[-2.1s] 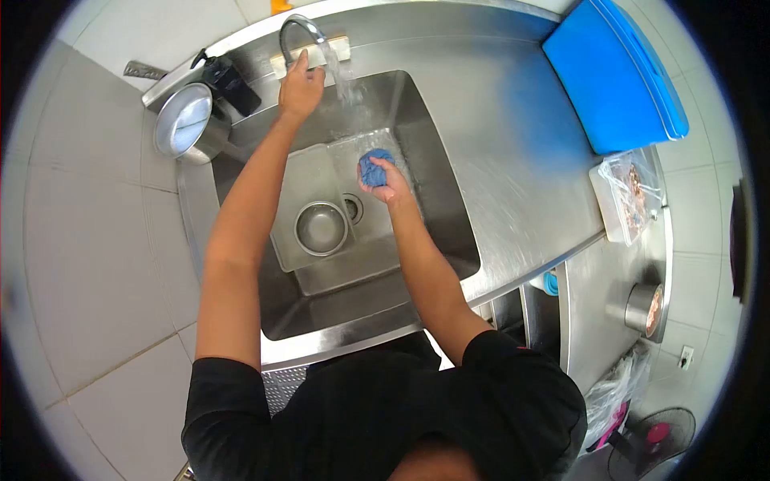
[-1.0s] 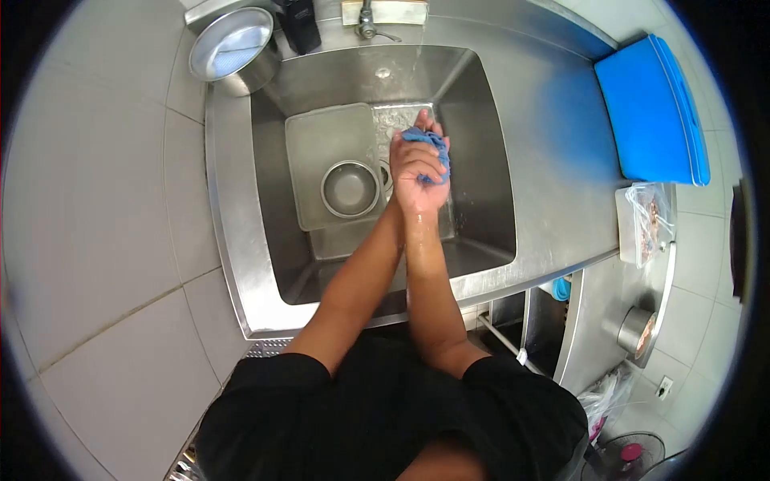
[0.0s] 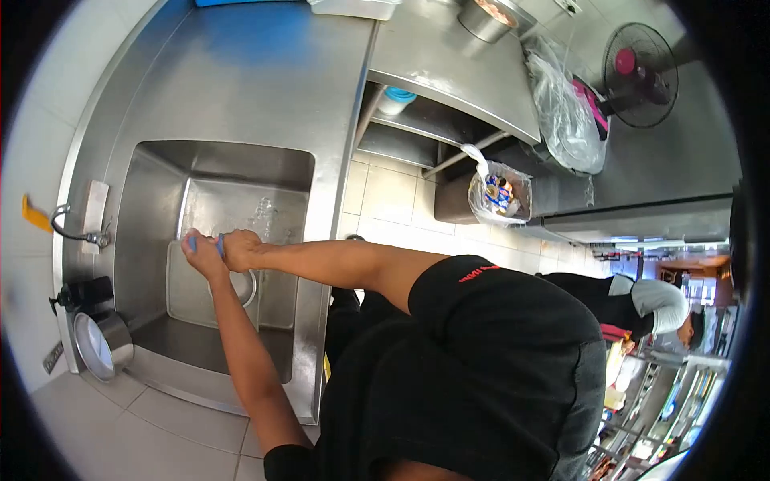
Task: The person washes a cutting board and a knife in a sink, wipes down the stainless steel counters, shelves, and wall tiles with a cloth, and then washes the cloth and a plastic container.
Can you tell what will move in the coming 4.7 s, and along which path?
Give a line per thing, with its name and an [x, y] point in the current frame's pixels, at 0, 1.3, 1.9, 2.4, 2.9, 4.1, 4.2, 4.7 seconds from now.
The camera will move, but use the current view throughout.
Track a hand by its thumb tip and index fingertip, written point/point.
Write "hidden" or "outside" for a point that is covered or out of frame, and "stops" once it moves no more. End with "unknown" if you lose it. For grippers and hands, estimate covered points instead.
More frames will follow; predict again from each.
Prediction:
blue cleaning cloth: [215, 245] [492, 195] [479, 160] [455, 137] [433, 131] [377, 85] [378, 73] [402, 114]
round plastic tub with blue lid: [396, 100] hidden hidden [391, 147] [360, 192] [347, 176] [343, 182] [344, 170]
left hand: [194, 230]/[198, 228] [388, 105]/[387, 104] [389, 97]/[386, 97] [389, 157]/[385, 159] [356, 204]/[353, 204] [342, 185]/[339, 181] [338, 192]/[334, 188] [337, 179]/[335, 176]
right hand: [223, 265]/[230, 253] [499, 195]/[506, 198] [494, 161]/[489, 172] [465, 128]/[459, 127] [442, 126]/[442, 120] [377, 85]/[377, 81] [373, 69]/[375, 65] [405, 118]/[407, 117]

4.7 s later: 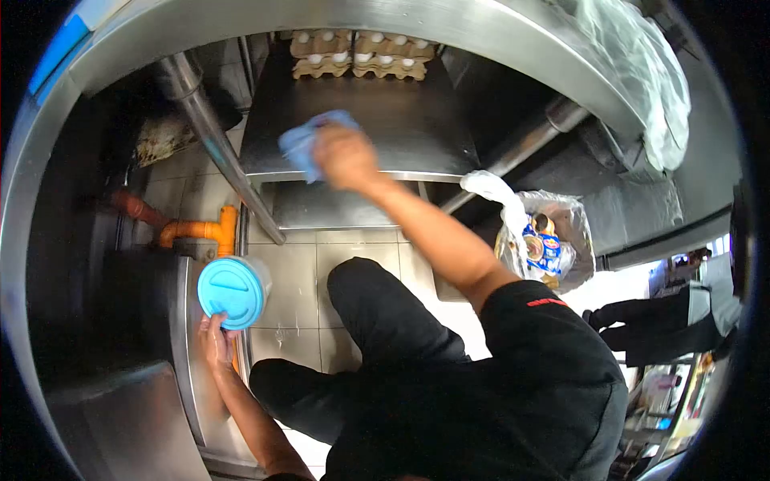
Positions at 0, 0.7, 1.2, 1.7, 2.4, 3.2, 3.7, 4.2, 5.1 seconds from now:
blue cleaning cloth: [312, 144] [437, 149] [440, 122] [443, 100] [445, 168] [460, 9] [584, 92] [323, 23] [249, 201]
round plastic tub with blue lid: [235, 291] [249, 287] [241, 329] [239, 306] [307, 173] [320, 129] stops
left hand: [222, 314]/[221, 304] [237, 311]/[232, 296] [234, 350]/[230, 340] [229, 331]/[225, 320] [272, 184]/[277, 185] [217, 212]/[212, 217] [246, 238]/[240, 225] [211, 241]/[206, 229] [180, 148]/[176, 127]
right hand: [320, 150]/[325, 148] [437, 156]/[457, 144] [419, 62]/[434, 58] [418, 90]/[433, 85] [440, 192]/[448, 171] [406, 7]/outside [586, 93]/[622, 81] [327, 9]/outside [257, 219]/[243, 210]

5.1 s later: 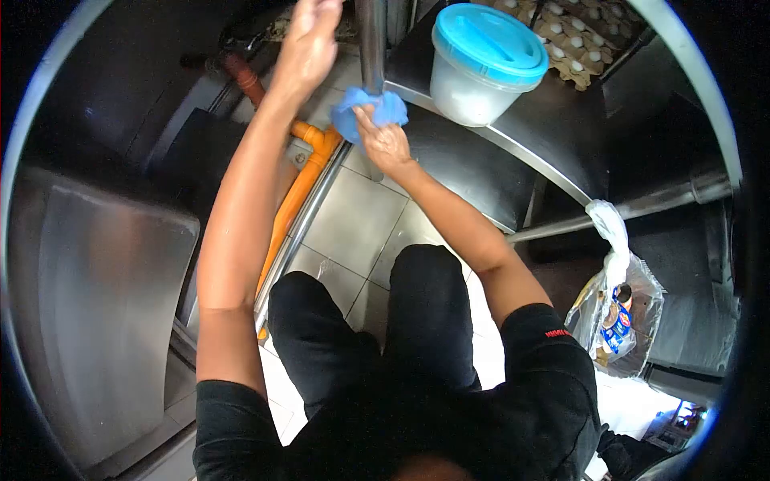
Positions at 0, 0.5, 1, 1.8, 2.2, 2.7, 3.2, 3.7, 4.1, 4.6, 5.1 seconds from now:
blue cleaning cloth: [369, 113] [455, 170] [503, 209] [445, 105] [508, 156] [510, 175] [511, 197] [408, 152] [499, 201] [579, 233] [587, 168]

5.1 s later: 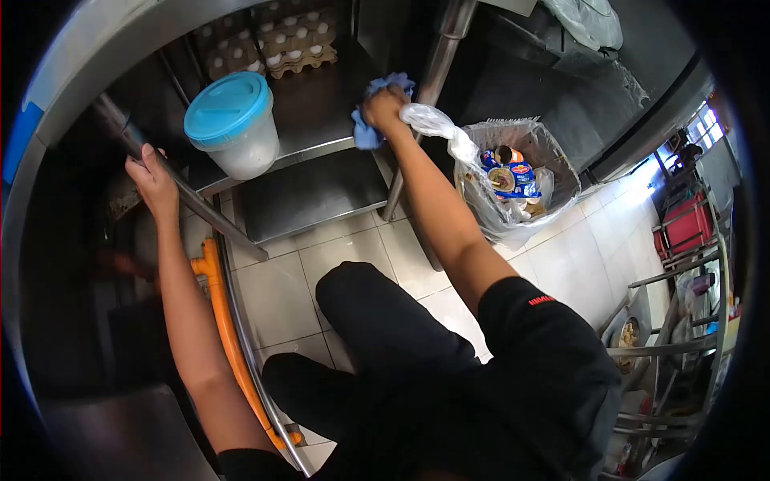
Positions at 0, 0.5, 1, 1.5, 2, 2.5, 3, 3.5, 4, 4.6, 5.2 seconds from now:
blue cleaning cloth: [378, 109] [417, 125] [440, 32] [369, 118] [394, 201] [290, 212] [374, 202] [399, 206] [400, 174] [426, 42] [139, 181]
left hand: [148, 146]/[144, 148] [148, 148]/[145, 150] [147, 146]/[151, 151] [152, 148]/[152, 154] [152, 149]/[154, 155] [149, 151]/[156, 154] [150, 150]/[158, 155] [150, 152]/[154, 156] [149, 153]/[155, 155] [140, 162]/[131, 162] [227, 279]/[218, 269]
right hand: [363, 110]/[380, 107] [428, 133]/[424, 117] [443, 38]/[476, 13] [360, 133]/[364, 112] [392, 207]/[395, 192] [290, 230]/[281, 215] [372, 210]/[368, 203] [407, 198]/[405, 196] [413, 163]/[399, 162] [442, 25]/[432, 24] [156, 203]/[148, 196]

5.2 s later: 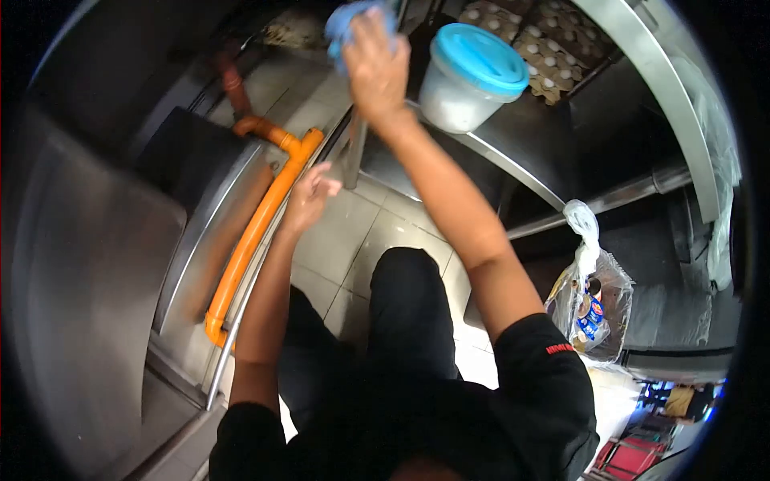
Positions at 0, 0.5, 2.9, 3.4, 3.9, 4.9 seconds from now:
blue cleaning cloth: [357, 29] [434, 176] [69, 291] [100, 452] [85, 286] [167, 216]
round plastic tub with blue lid: [472, 78] [477, 77] [464, 57] stops
left hand: [331, 180]/[328, 164] [472, 102]/[483, 63] outside outside outside outside
right hand: [352, 61]/[351, 48] [437, 197]/[434, 171] [22, 290]/[44, 264] [89, 444]/[94, 418] [37, 270]/[70, 215] [132, 229]/[127, 228]

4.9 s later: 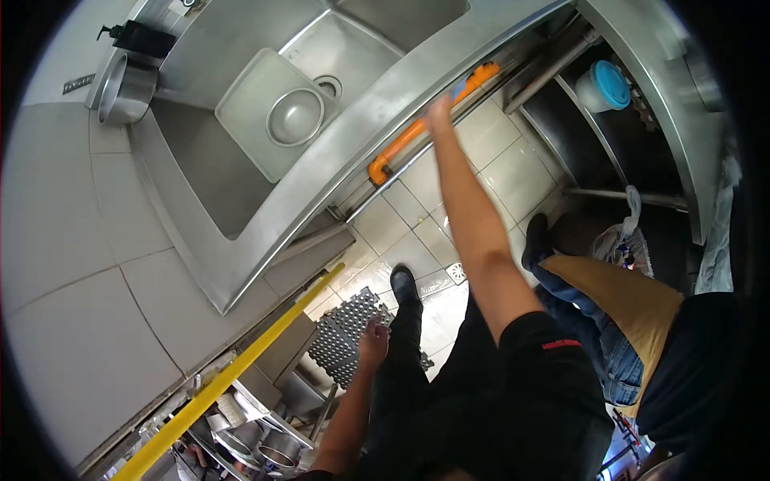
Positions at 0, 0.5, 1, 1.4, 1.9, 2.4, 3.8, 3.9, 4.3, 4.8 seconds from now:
blue cleaning cloth: [457, 90] [333, 227] [581, 183] outside outside outside outside outside outside [237, 9]
left hand: [383, 327]/[381, 319] [422, 324]/[424, 309] [178, 147]/[237, 102] [251, 18]/[255, 15] [231, 18]/[235, 12] outside unknown
right hand: [431, 86]/[417, 82] [344, 206]/[327, 202] [587, 161]/[574, 157] unknown

